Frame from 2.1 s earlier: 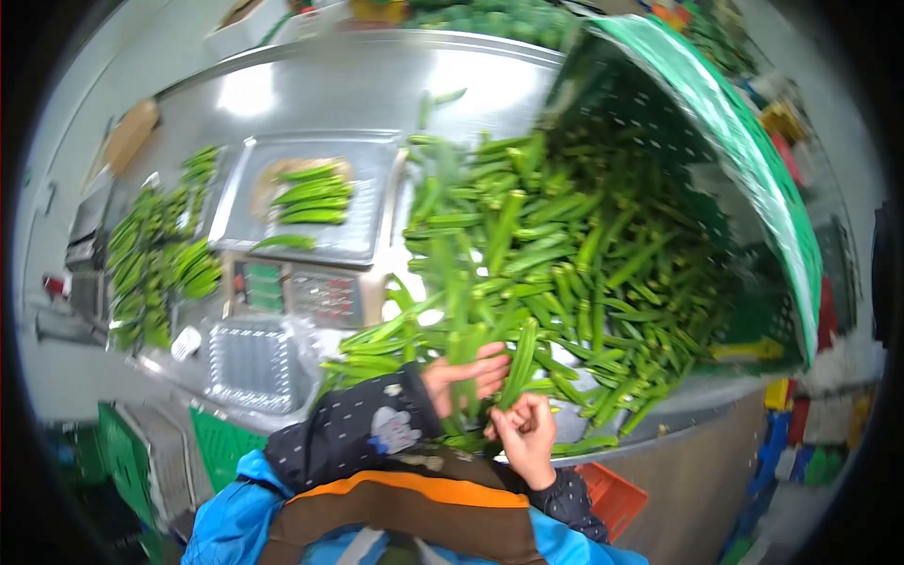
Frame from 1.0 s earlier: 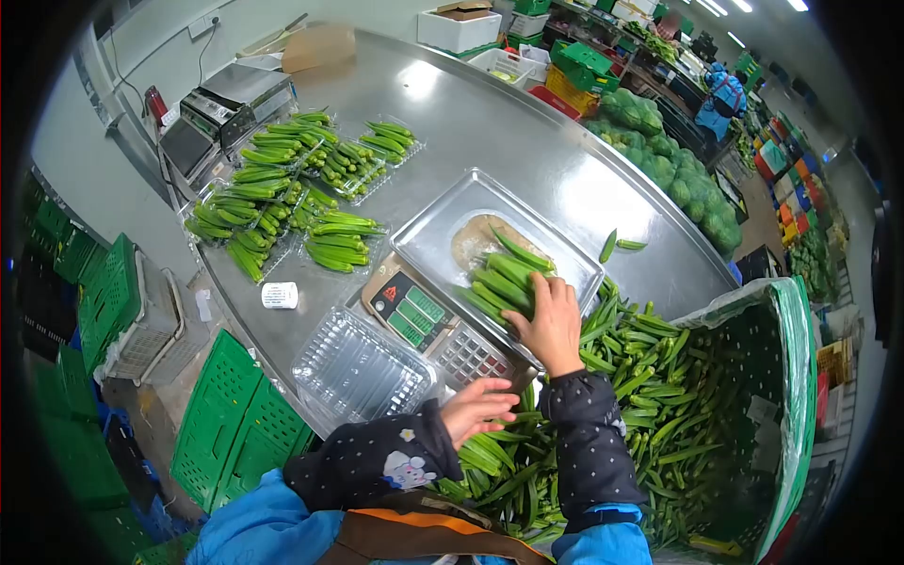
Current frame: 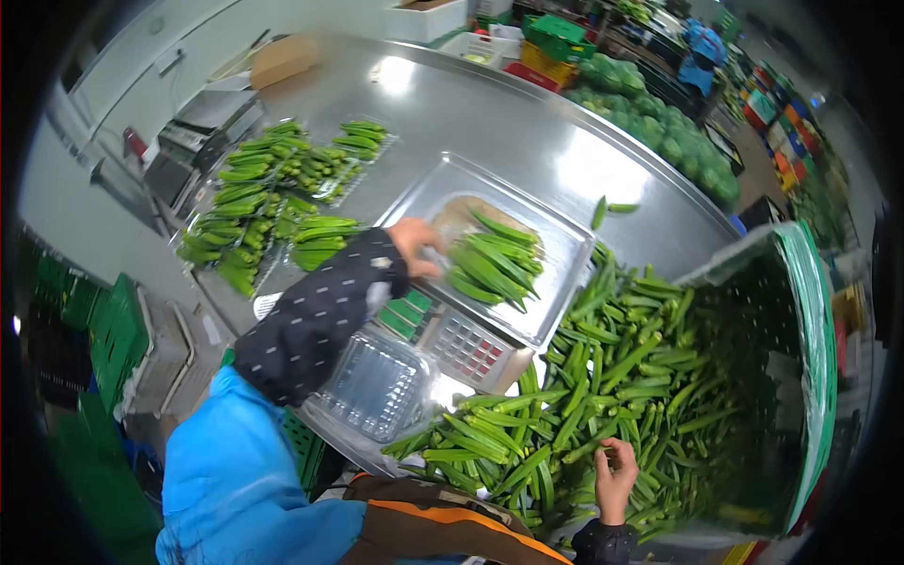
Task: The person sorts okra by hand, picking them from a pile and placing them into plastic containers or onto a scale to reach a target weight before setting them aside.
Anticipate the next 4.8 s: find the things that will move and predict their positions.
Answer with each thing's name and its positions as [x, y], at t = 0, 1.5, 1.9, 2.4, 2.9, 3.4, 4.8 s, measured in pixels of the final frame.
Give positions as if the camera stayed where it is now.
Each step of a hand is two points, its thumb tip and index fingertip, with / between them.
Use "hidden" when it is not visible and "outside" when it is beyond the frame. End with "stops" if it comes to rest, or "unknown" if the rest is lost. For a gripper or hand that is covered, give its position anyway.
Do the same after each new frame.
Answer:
clear plastic tray of okra: [487, 261] [486, 254] [486, 254] [502, 263] [425, 217] [331, 204] [321, 205]
bunch of okra: [489, 268] [489, 268] [489, 268] [500, 267] [413, 224] [322, 206] [312, 211]
single okra pod: hidden [620, 370] [504, 239] hidden hidden hidden hidden
left hand: [430, 272]/[436, 250] [453, 528]/[456, 518] [385, 480]/[388, 470] [435, 258]/[430, 240] [371, 233]/[363, 223] [283, 207]/[282, 198] [347, 330]/[346, 327]
right hand: [603, 454]/[606, 448] [646, 387]/[653, 380] [533, 248]/[541, 247] [571, 299]/[577, 290] [478, 253]/[485, 239] [382, 221]/[389, 213] [389, 354]/[389, 343]

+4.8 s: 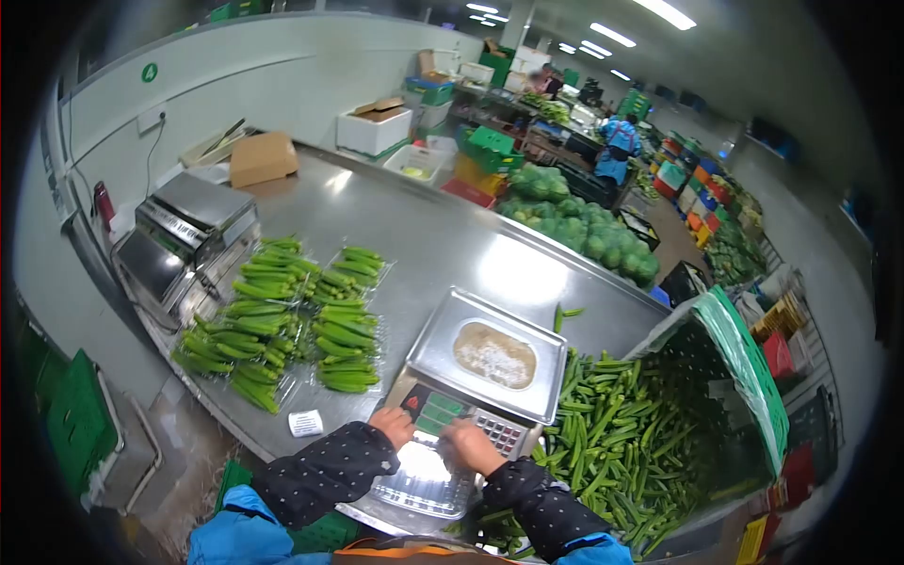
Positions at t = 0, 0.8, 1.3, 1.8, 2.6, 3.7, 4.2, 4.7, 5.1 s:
clear plastic tray: [424, 473] [432, 479] [426, 474] [508, 359] [501, 365] stops
bunch of okra: hidden hidden hidden hidden hidden [596, 462] [574, 472] [602, 444] [578, 468]
left hand: [407, 436]/[406, 434] [422, 459]/[424, 443] [409, 520]/[421, 511] [501, 391]/[510, 387] [595, 488]/[601, 480] [610, 468]/[607, 479] [589, 477]/[589, 484] [618, 451]/[613, 443] [593, 481]/[592, 476]
right hand: [447, 449]/[446, 440] [454, 448]/[449, 440] [455, 444]/[457, 437] [613, 498]/[616, 493] [633, 463]/[643, 456] [629, 437]/[629, 431] [631, 398]/[645, 386] [636, 433]/[636, 425] [630, 387]/[622, 377]

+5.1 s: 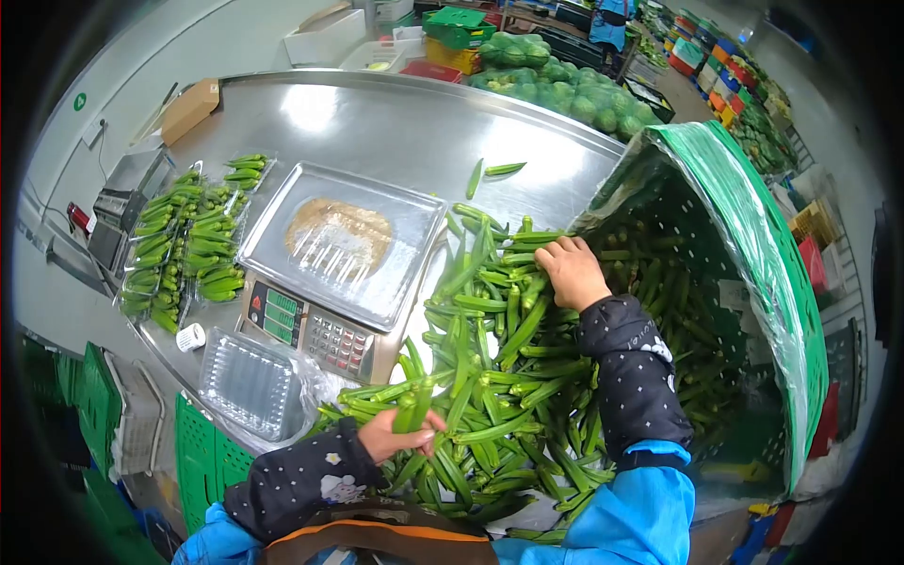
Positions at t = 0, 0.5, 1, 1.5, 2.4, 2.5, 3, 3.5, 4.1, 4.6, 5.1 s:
bunch of okra: [412, 410] [405, 438] [436, 468] [438, 474] [417, 494] [421, 492] [439, 476] [452, 486] [446, 478] [459, 485] [451, 481]
left hand: [433, 438]/[445, 427] [425, 462]/[437, 449] [456, 483]/[468, 461] [463, 491]/[462, 480] [421, 490]/[457, 474] [424, 490]/[451, 480] [455, 471]/[478, 451] [472, 486]/[480, 470] [464, 477]/[481, 454] stops
right hand: [561, 277]/[545, 260] [533, 428]/[544, 390] [538, 441]/[554, 424] [528, 442]/[540, 429] [533, 443]/[537, 434] [561, 425]/[559, 414] [516, 459]/[518, 445] [538, 453]/[532, 454] [577, 428]/[576, 427] [521, 456]/[520, 455] [608, 381]/[618, 377]

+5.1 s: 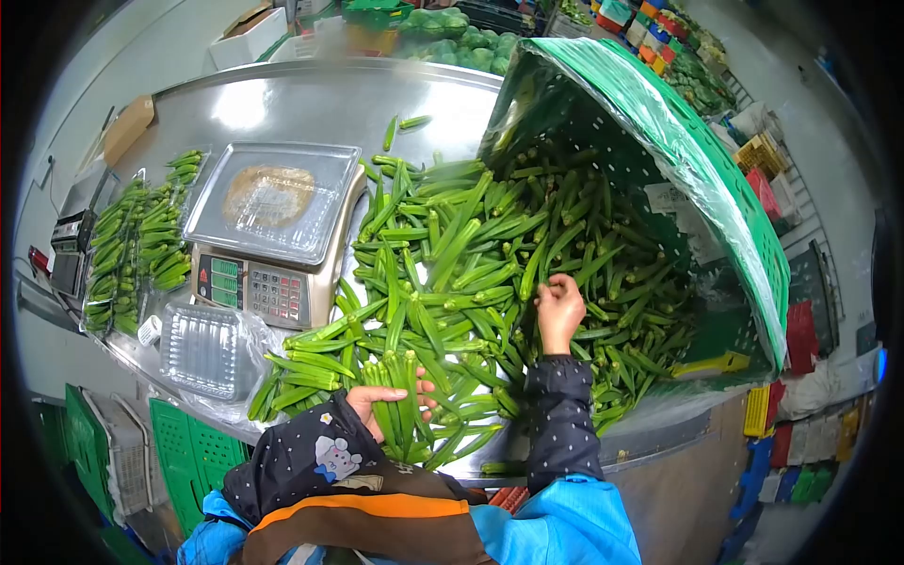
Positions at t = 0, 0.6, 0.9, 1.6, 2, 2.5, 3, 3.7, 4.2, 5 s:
bunch of okra: [395, 400] [421, 383] [396, 389] [400, 396] [403, 380] [396, 385] [377, 386] [375, 361] [328, 318] [285, 207]
left hand: [401, 395]/[423, 372] [428, 378]/[439, 360] [399, 379]/[429, 367] [403, 398]/[435, 374] [392, 372]/[432, 347] [381, 377]/[414, 356] [373, 384]/[405, 369] [363, 366]/[388, 346] [275, 341]/[288, 309] [223, 347]/[244, 338]
right hand: [543, 287]/[552, 281] [448, 429]/[445, 408] [561, 297]/[581, 302] [563, 280]/[566, 263] [450, 417]/[438, 411] [448, 416]/[450, 401] [542, 255]/[563, 261] [389, 408]/[396, 382] [274, 375]/[285, 297] [275, 218]/[282, 156]

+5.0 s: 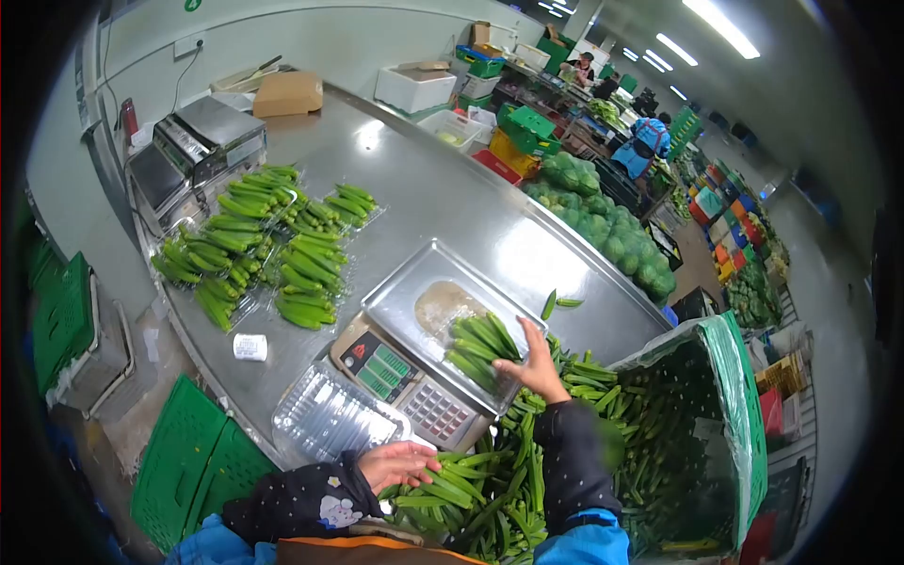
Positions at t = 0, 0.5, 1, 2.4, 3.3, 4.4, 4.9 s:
small bunch of okra: hidden hidden hidden [532, 510] [517, 515] [471, 527] [479, 536]
left hand: [421, 461]/[433, 455] [456, 495]/[468, 483] outside [548, 506]/[547, 491] [534, 498]/[539, 497] [479, 511]/[482, 510] [490, 522]/[493, 520]
right hand: [492, 368]/[517, 318] [581, 430]/[603, 413] [596, 533]/[599, 528] [576, 521]/[577, 514] [550, 557]/[545, 545] [577, 432]/[574, 426] [559, 490]/[568, 467]

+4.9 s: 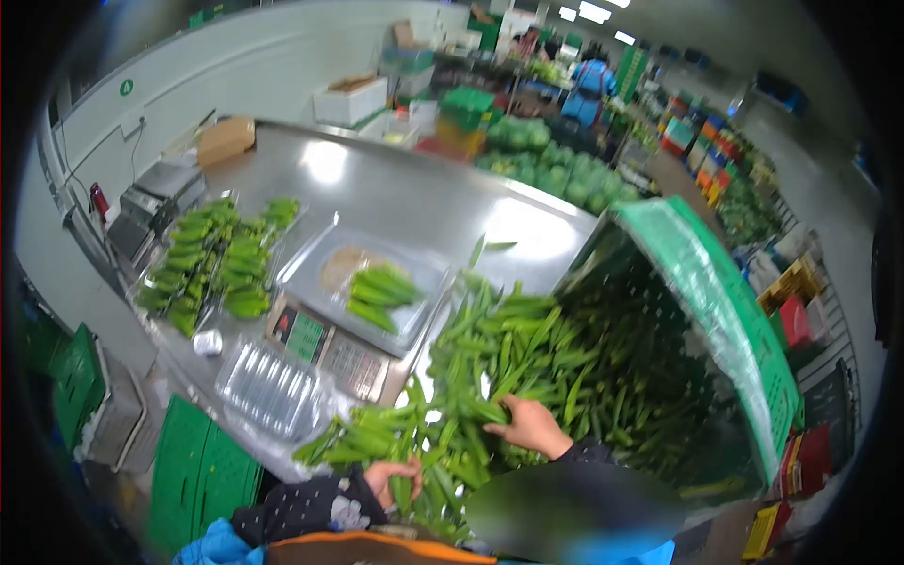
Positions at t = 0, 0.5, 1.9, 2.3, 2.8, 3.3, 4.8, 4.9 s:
left hand: [410, 474]/[416, 471] [398, 472]/[402, 470] [407, 478]/[412, 476] [397, 473]/[405, 478] [399, 473]/[405, 469] [406, 485]/[413, 481] [411, 497]/[427, 480] [416, 496]/[429, 478]
right hand: [487, 432]/[498, 406] [486, 357]/[485, 339] [491, 398]/[488, 380] [509, 303]/[512, 287] [513, 325]/[515, 323] [514, 390]/[519, 379] [574, 329]/[563, 319] [576, 337]/[564, 323]

